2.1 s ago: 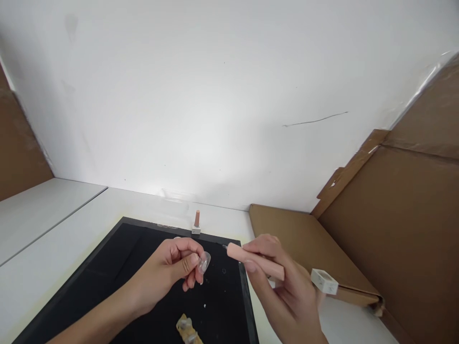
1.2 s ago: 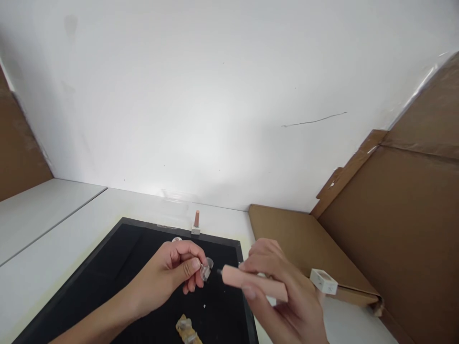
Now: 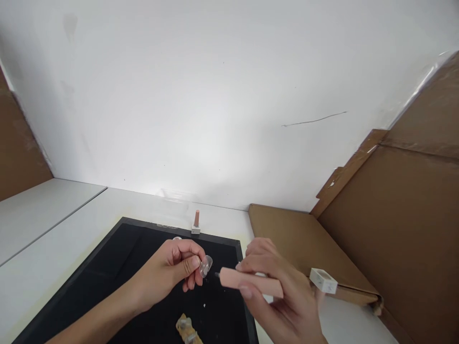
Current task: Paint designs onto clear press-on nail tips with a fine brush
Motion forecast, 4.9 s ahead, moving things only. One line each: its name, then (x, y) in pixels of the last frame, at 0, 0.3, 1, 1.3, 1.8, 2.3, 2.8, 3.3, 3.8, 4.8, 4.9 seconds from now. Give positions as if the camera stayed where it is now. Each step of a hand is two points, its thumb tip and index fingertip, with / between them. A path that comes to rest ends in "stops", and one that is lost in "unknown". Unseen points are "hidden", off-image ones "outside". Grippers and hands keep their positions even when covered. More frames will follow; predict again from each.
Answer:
pink-handled nail polish brush: (249, 282) (252, 265) (246, 272) (242, 286) (246, 271) (249, 282) (239, 291) (246, 273) (246, 272) (250, 271) (241, 283)
clear nail tip on a small metal stand: (205, 266) (205, 267) (208, 271) (210, 268) (209, 272) (210, 274) (212, 273) (212, 275) (210, 271) (208, 266) (209, 266)
left hand: (209, 253)/(206, 267) (209, 256)/(206, 271) (202, 260)/(209, 273) (201, 257)/(208, 270) (198, 261)/(207, 276) (198, 263)/(206, 276) (199, 262)/(207, 275) (198, 261)/(207, 275) (198, 259)/(208, 270) (197, 254)/(206, 265) (198, 255)/(207, 267)
right hand: (239, 268)/(240, 275) (243, 256)/(242, 267) (239, 266)/(240, 273) (235, 272)/(236, 285) (237, 262)/(236, 268) (241, 267)/(239, 278) (234, 271)/(236, 292) (238, 264)/(238, 273) (238, 262)/(239, 267) (239, 259)/(239, 270) (235, 267)/(236, 276)

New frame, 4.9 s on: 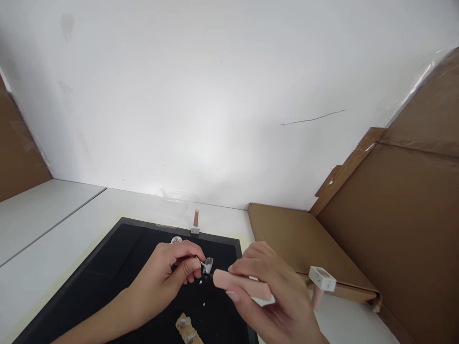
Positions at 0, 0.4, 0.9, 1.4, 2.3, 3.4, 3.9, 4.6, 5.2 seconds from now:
pink-handled nail polish brush: (240, 285) (242, 280) (247, 268) (241, 275) (237, 278) (244, 280) (242, 288) (243, 301) (251, 278)
left hand: (196, 256)/(205, 267) (200, 261)/(207, 272) (200, 264)/(209, 275) (204, 259)/(207, 266) stops
right hand: (233, 268)/(235, 277) (235, 267)/(237, 279) (238, 261)/(240, 269) (231, 268)/(234, 271) (227, 269)/(232, 274) (236, 274)/(235, 267) (234, 280)/(229, 281) (243, 292)/(228, 299) (252, 282)/(238, 285)

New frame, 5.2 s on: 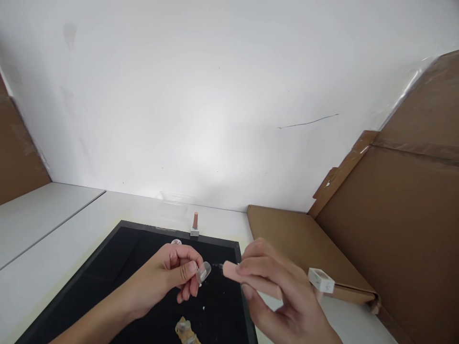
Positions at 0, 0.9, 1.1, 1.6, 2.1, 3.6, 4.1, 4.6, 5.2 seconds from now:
pink-handled nail polish brush: (250, 279) (245, 290) (247, 265) (257, 261) (249, 291) (242, 291) (242, 298) (242, 291) (244, 295)
clear nail tip on a small metal stand: (204, 272) (207, 274) (208, 273) (208, 269) (206, 253) (208, 257) (206, 257) stops
left hand: (207, 260)/(203, 277) (206, 263)/(206, 273) (206, 262)/(208, 272) (203, 261)/(206, 270) (200, 260)/(202, 263) (196, 258)/(204, 261) (198, 258)/(203, 260) (202, 253)/(202, 261) (203, 252)/(202, 261)
right hand: (250, 282)/(237, 285) (246, 282)/(233, 287) (246, 264)/(233, 265) (253, 256)/(246, 254) (245, 280)/(235, 286) (237, 282)/(226, 285) (239, 281)/(232, 296) (242, 285)/(230, 290) (245, 287)/(231, 291)

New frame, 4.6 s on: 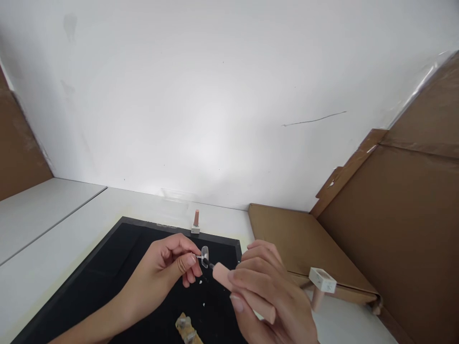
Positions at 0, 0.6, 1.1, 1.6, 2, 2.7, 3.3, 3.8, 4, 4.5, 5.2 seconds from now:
pink-handled nail polish brush: (242, 291) (244, 295) (246, 304) (239, 303) (248, 304) (248, 302) (247, 301) (253, 303) (256, 305) (243, 304) (248, 303)
clear nail tip on a small metal stand: (204, 257) (203, 258) (202, 257) (201, 260) (200, 262) (200, 269) (200, 270) (198, 270) (197, 271) stops
left hand: (202, 252)/(201, 260) (202, 250)/(202, 260) (206, 250)/(201, 260) (207, 254)/(204, 265) (206, 253)/(202, 269) (207, 259)/(204, 278) (208, 258)/(203, 280) (206, 256)/(202, 285) (205, 256)/(201, 285) (205, 261)/(199, 289) (204, 257)/(198, 287)
right hand: (242, 285)/(229, 290) (244, 288)/(230, 292) (243, 293)/(230, 299) (241, 291)/(228, 299) (245, 295)/(232, 300) (245, 286)/(234, 294) (246, 291)/(235, 299) (246, 292)/(237, 297) (249, 292)/(243, 303) (243, 297)/(233, 300) (246, 291)/(238, 299)

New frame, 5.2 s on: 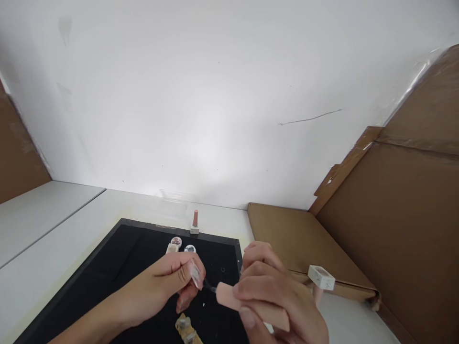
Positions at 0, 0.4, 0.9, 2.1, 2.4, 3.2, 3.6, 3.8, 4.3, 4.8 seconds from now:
pink-handled nail polish brush: (250, 306) (257, 296) (241, 301) (248, 304) (254, 305) (255, 309) (257, 309) (253, 303) (251, 302) (262, 311)
clear nail tip on a small metal stand: (195, 275) (203, 259) (205, 262) (204, 261) (205, 261) (207, 266) (208, 269) (208, 271) (207, 271) (205, 274)
left hand: (204, 258)/(198, 290) (199, 264)/(199, 267) (207, 278)/(197, 281) (204, 270)/(196, 275) (199, 267)/(201, 273) (198, 267)/(202, 273) (199, 269)/(203, 276) (198, 270)/(202, 279) (198, 270)/(200, 277) (204, 272)/(199, 281)
right hand: (248, 292)/(239, 302) (249, 283)/(242, 286) (241, 297)/(226, 298) (244, 291)/(230, 297) (250, 293)/(237, 298) (250, 298)/(237, 304) (252, 294)/(240, 302) (249, 291)/(236, 291) (249, 293)/(239, 298) (252, 296)/(245, 303)

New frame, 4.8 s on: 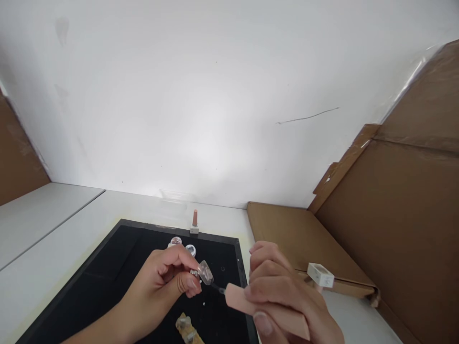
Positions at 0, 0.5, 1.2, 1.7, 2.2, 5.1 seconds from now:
pink-handled nail polish brush: (263, 310) (261, 295) (263, 320) (269, 286) (263, 318) (243, 311)
clear nail tip on a small metal stand: (205, 273) (203, 273) (201, 272) (202, 329) outside outside
left hand: (204, 272)/(199, 281) (200, 272)/(200, 281) (200, 272)/(197, 279) (205, 319)/(209, 306) outside outside
right hand: (252, 294)/(245, 303) (255, 292)/(249, 290) (258, 315)/(245, 318) (266, 270)/(259, 285) (255, 301)/(247, 301) (236, 300)/(229, 289)

